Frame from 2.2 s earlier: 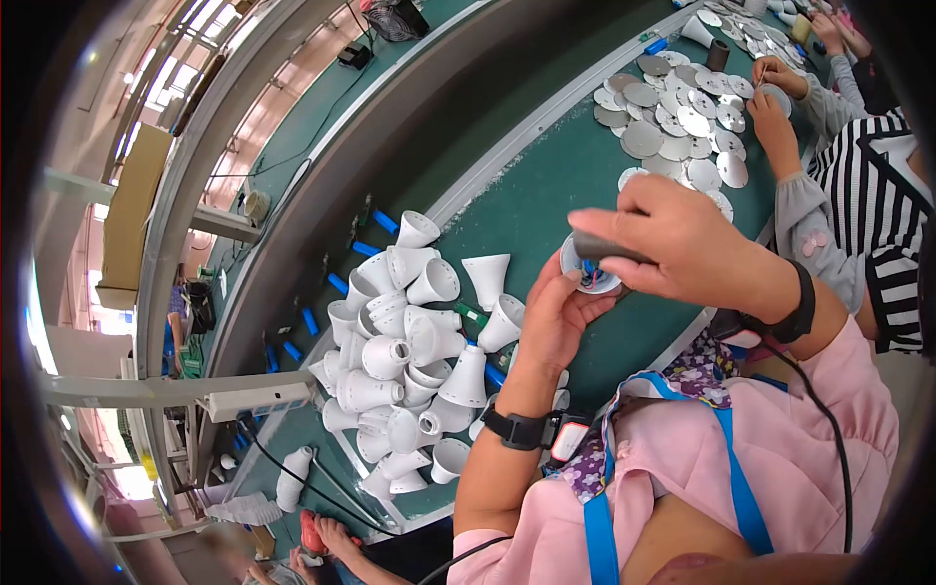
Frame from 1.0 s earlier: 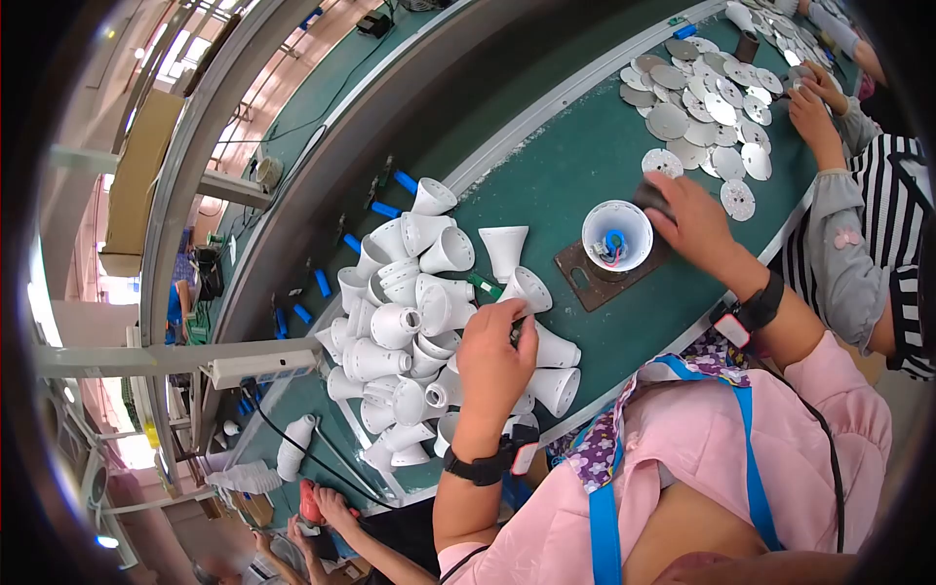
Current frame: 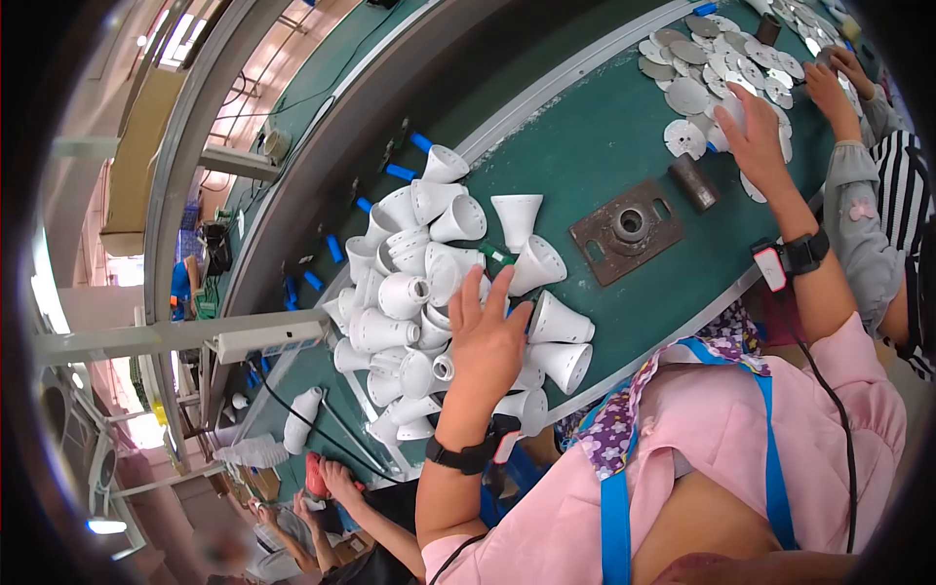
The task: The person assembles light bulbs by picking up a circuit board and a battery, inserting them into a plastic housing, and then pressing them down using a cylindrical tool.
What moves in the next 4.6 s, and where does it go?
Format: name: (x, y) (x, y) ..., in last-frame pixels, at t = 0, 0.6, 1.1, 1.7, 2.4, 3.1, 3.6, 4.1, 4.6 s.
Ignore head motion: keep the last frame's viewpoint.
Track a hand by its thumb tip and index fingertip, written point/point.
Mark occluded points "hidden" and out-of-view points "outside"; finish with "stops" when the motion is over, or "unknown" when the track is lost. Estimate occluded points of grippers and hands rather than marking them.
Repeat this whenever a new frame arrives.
white plastic bulb housing: (727, 123) (759, 190) stops
white plastic bulb housing: (537, 265) (537, 265) (537, 265) (546, 234) (602, 265) (607, 265) (596, 240) (585, 234) (599, 226)
green circuit board with blue battery: hidden hidden (551, 247) (593, 212) (661, 286) (664, 295) (648, 275) (631, 254) (612, 234)
left hand: (518, 335)/(528, 309) (532, 295)/(526, 289) (543, 255)/(554, 258) (540, 263)/(516, 240) (601, 294)/(575, 246) (607, 301)/(585, 246) (551, 266)/(535, 251) (537, 252)/(539, 235) (548, 251)/(560, 240)
right hand: (720, 112)/(729, 85) (695, 166)/(687, 132) (587, 284)/(587, 253) (626, 212)/(614, 217) (623, 258)/(610, 262) (637, 261)/(615, 268) (621, 254)/(619, 252) (630, 274)/(636, 249) (645, 259)/(648, 240)

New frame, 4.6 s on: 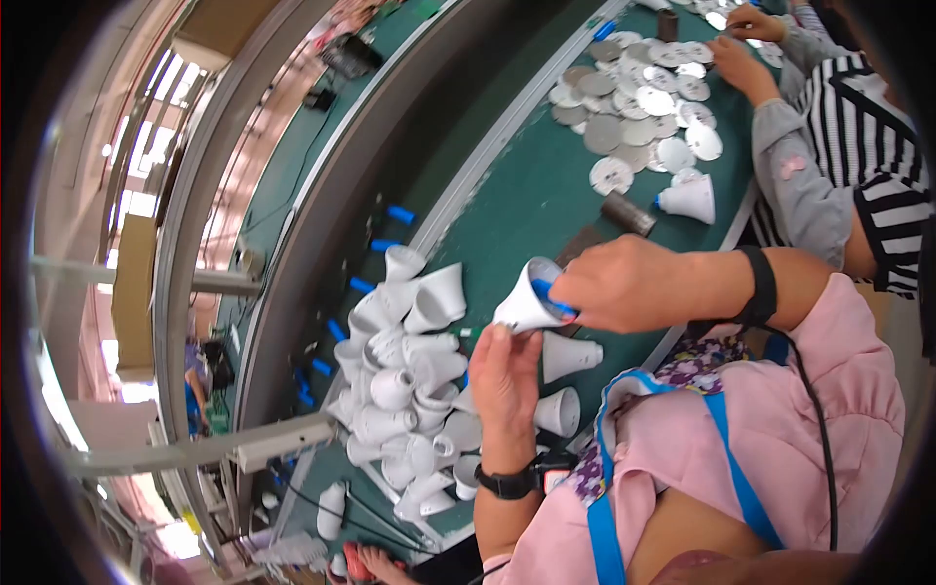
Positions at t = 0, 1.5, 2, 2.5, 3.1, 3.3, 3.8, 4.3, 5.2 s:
dark metal cylinder tool: (627, 215) (627, 215) (621, 211) (585, 269) (574, 263) (563, 270) (554, 207) stops
white plastic bulb housing: (532, 297) (558, 274) (569, 271) (566, 267) (569, 267) (568, 268) (576, 266) (561, 273) (645, 131)
green circuit board with blue battery: (553, 295) hidden (573, 277) (572, 279) (571, 282) (568, 284) (575, 272) (562, 275) hidden
green circuit board with blue battery: (467, 333) (467, 333) (467, 333) (467, 333) (467, 333) (467, 333) hidden hidden (525, 289)
left hand: (496, 329)/(506, 316) (559, 277)/(559, 254) (557, 276)/(557, 256) (556, 276)/(554, 250) (539, 274)/(558, 249) (538, 278)/(556, 251) (496, 307)/(492, 291) (480, 331)/(479, 333) (504, 314)/(493, 294)
right hand: (578, 316)/(574, 299) (583, 274)/(580, 269) (624, 233)/(608, 196) (605, 282)/(551, 253) (604, 270)/(548, 257) (585, 274)/(533, 256) (558, 222)/(534, 193) (565, 300)/(527, 247) (546, 270)/(528, 275)

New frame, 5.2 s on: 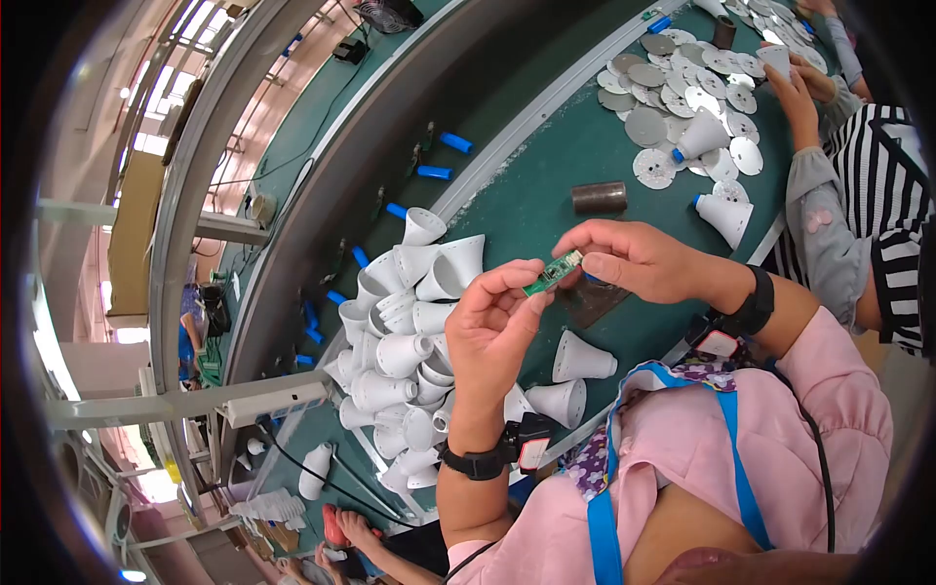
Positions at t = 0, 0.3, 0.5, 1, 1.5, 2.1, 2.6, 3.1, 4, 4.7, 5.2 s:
white plastic bulb housing: (465, 257) (465, 257) (466, 251) (567, 267) (579, 303) (588, 316) (592, 317) (588, 318) (568, 293) (573, 288) (606, 247)
green circuit board with blue battery: (554, 272) (568, 291) (569, 283) (591, 253) (618, 284) (651, 325) (654, 329) (644, 333) hidden (598, 279) (613, 255)
left hand: (536, 297)/(528, 274) (521, 317)/(501, 260) (481, 273)/(451, 234) (567, 303)/(515, 228) (578, 338)/(565, 301) (583, 344)/(561, 302) (583, 344)/(564, 301) (576, 341)/(559, 300) (532, 312)/(532, 295) (535, 308)/(546, 298) (589, 274)/(586, 242)
right hand: (587, 257)/(565, 259) (593, 285)/(584, 297) (594, 282)/(585, 289) (608, 250)/(599, 252) (607, 314)/(591, 306) (603, 315)/(597, 323) (608, 316)/(605, 331) (609, 315)/(584, 317) (595, 320)/(589, 302) (619, 310)/(616, 297) (624, 259)/(622, 247)

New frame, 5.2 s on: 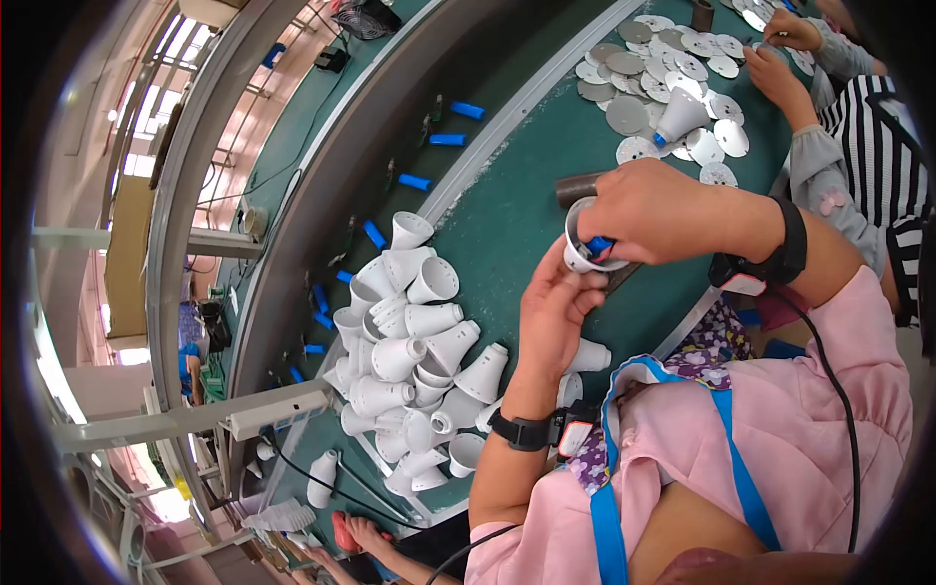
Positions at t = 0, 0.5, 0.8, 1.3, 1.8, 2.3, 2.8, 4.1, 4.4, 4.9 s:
dark metal cylinder tool: (581, 189) (581, 189) (581, 189) (581, 189) (578, 190) (603, 221) (589, 236) (598, 176) stops
white plastic bulb housing: (589, 238) (574, 256) (574, 253) (586, 251) (586, 250) (583, 252) (579, 251) (586, 250) (582, 183) (535, 82)
left hand: (574, 266)/(570, 234) (595, 276)/(582, 251) (595, 278)/(581, 237) (580, 256)/(578, 232) (578, 253)/(579, 235) (578, 253)/(580, 234) (577, 256)/(578, 227) (507, 288)/(512, 268) (509, 290)/(516, 271) (510, 301)/(515, 282)
right hand: (608, 250)/(604, 237) (604, 255)/(595, 247) (603, 255)/(597, 242) (598, 227)/(584, 208) (592, 213)/(559, 176) (608, 241)/(568, 189) (609, 255)/(564, 219) (581, 207)/(563, 168) (577, 161)/(552, 149) (528, 105)/(506, 58)

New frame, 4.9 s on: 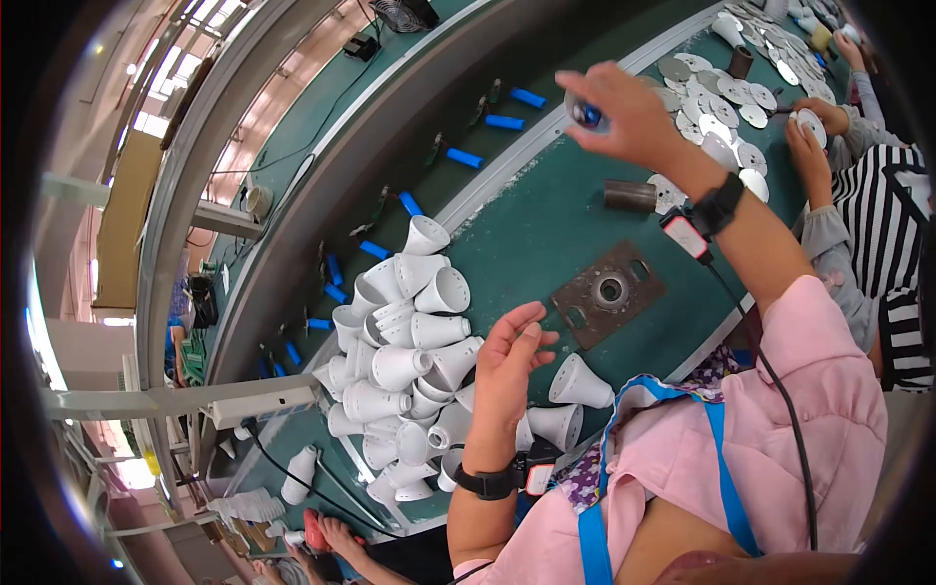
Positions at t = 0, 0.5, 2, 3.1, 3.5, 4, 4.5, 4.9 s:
white plastic bulb housing: (588, 108) (627, 131) (632, 119) stops
white plastic bulb housing: (443, 291) (443, 291) (443, 291) (443, 291) (455, 281) (516, 301) (558, 353) (563, 349)
green circuit board with blue battery: (409, 203) (409, 203) (402, 168) (540, 347) (540, 324) (558, 292) (605, 378) (609, 373)
right hand: (576, 129)/(565, 79) (611, 124)/(617, 97) (595, 214)/(584, 187) (561, 329)/(556, 325) (573, 315)/(568, 312) (574, 287)/(570, 286) (568, 344)/(564, 357) (574, 340)/(566, 350)

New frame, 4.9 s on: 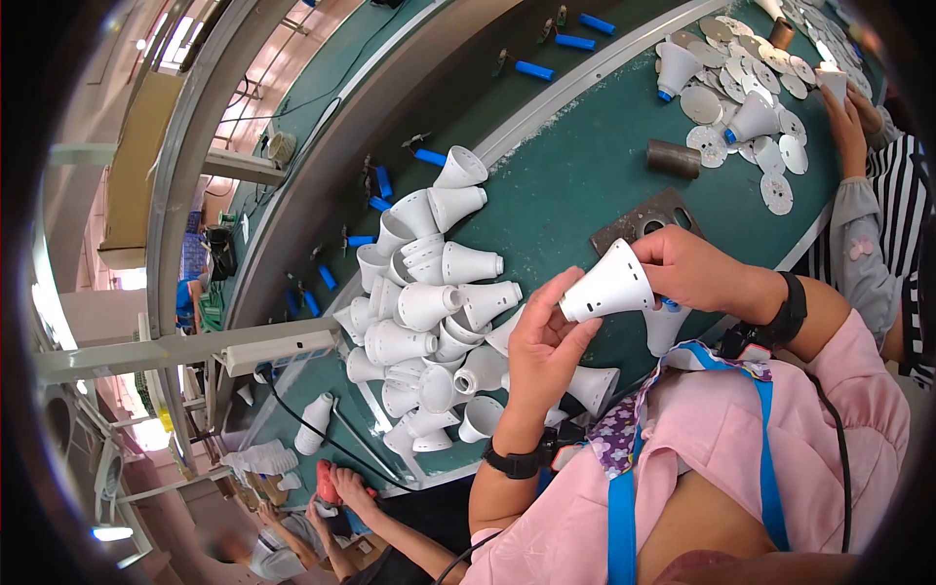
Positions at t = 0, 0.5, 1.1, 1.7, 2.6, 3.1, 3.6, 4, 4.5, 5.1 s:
white plastic bulb housing: (610, 285) (613, 292) (616, 293) (614, 292) (587, 263) (589, 253) (614, 232) (656, 222) (652, 229) (661, 228)
green circuit board with blue battery: (670, 304) (668, 308) (672, 309) (670, 309) hidden hidden (630, 238) (655, 238) (657, 233) (658, 228)
left hand: (595, 324)/(574, 273) (598, 326)/(580, 277) (602, 325)/(585, 278) (599, 321)/(583, 277) (553, 285)/(551, 271) (545, 280)/(552, 264) (566, 256)/(575, 240) (661, 246)/(641, 210) (660, 260)/(643, 227) (652, 230)/(655, 212)
right hand: (622, 277)/(611, 289) (626, 281)/(619, 299) (632, 282)/(619, 296) (629, 277)/(621, 298) (617, 290)/(597, 274) (649, 248)/(643, 233) (634, 249)/(633, 228) (675, 229)/(665, 220) (680, 234)/(664, 217) (685, 226)/(656, 197)

